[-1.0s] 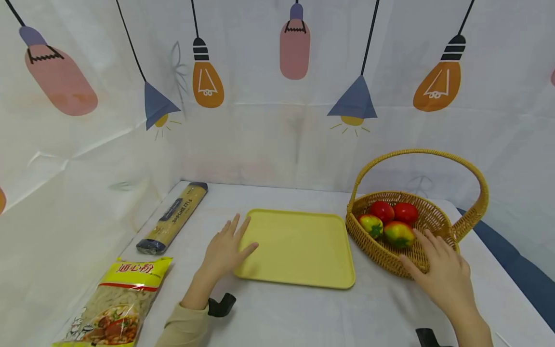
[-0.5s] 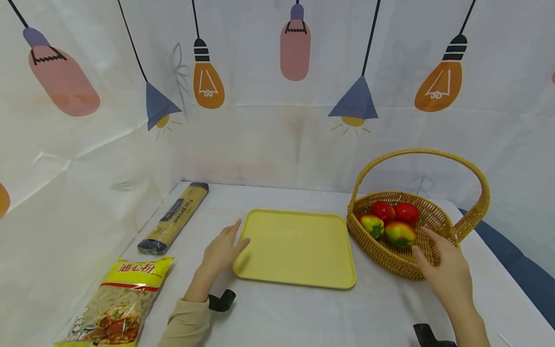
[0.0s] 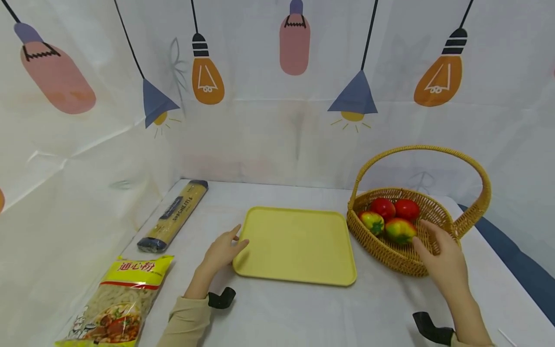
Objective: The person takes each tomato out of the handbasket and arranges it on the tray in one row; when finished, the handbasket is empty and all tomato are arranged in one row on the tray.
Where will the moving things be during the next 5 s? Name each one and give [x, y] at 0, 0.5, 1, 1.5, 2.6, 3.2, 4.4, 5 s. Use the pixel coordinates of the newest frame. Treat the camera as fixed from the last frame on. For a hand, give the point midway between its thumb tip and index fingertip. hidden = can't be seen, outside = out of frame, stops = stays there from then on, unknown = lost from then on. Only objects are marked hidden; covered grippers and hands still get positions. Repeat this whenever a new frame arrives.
yellow-red tomato with green stem: [400, 231] [400, 231] [400, 231] [400, 231] [400, 231] [398, 231] [406, 222] [402, 214]
left hand: [243, 235] [241, 239] [240, 244] stops
right hand: [425, 229] [424, 226] [424, 220] [424, 219] [411, 218] [398, 226] [413, 205] [405, 212]

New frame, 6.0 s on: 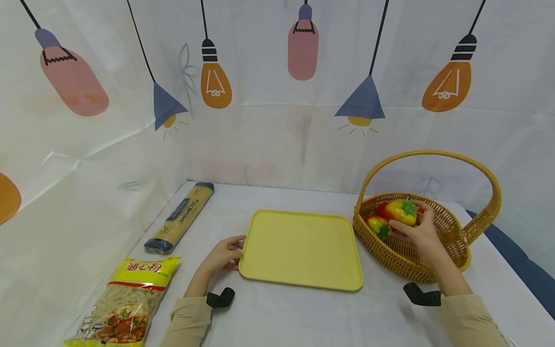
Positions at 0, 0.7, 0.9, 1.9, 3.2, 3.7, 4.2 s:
yellow-red tomato with green stem: [401, 212] [382, 214] [377, 214] [338, 217] [297, 224] [282, 227] [267, 231]
right hand: [408, 211] [390, 213] [384, 213] [342, 217] [297, 224] [280, 226] [264, 230]

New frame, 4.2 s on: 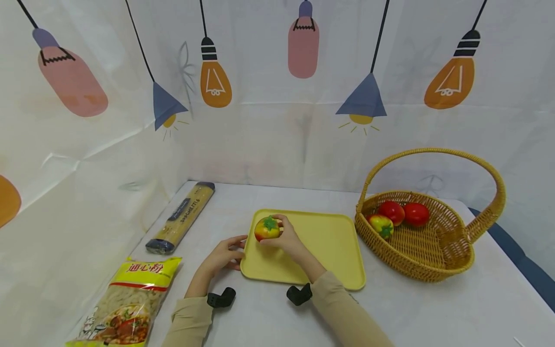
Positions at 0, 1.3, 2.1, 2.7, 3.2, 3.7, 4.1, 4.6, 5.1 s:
yellow-red tomato with green stem: [268, 230] [258, 234] stops
right hand: [265, 229] [255, 234] [263, 231] [268, 230] [278, 228] [286, 227] [292, 226] [301, 225] [313, 223]

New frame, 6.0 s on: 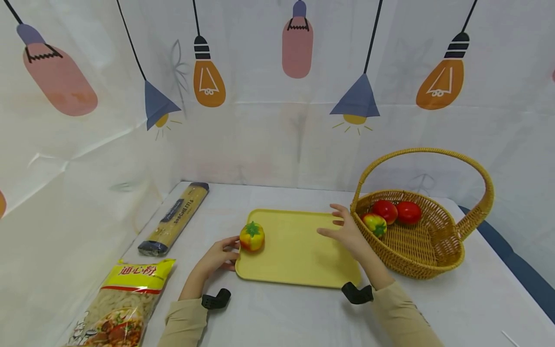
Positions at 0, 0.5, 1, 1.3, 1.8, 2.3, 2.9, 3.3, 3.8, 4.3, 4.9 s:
yellow-red tomato with green stem: [374, 226] [374, 226] [374, 226] [374, 226] [374, 226] [374, 226] [374, 226] [376, 224] [379, 220] [381, 218] [383, 213]
right hand: [327, 218] [338, 215] [349, 212] [360, 208] [378, 207] [380, 213] [376, 219] [375, 217] [383, 214] [382, 213] [385, 209]

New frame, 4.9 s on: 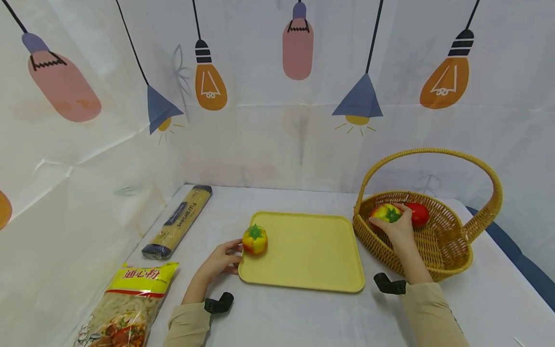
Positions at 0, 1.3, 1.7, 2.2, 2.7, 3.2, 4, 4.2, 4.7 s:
yellow-red tomato with green stem: [386, 215] [387, 211] [380, 212] [367, 212] [351, 214] [337, 214] [308, 222] [305, 223] [299, 225]
right hand: [390, 211] [389, 207] [382, 207] [367, 209] [351, 211] [336, 212] [305, 221] [302, 222] [296, 224]

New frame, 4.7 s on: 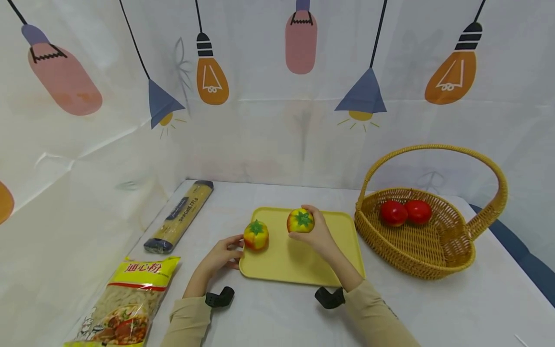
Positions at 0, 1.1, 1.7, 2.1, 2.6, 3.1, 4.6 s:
yellow-red tomato with green stem: [300, 222] [281, 233] stops
right hand: [297, 220] [276, 232] [276, 232] [277, 230] [295, 216] [315, 210] [380, 200]

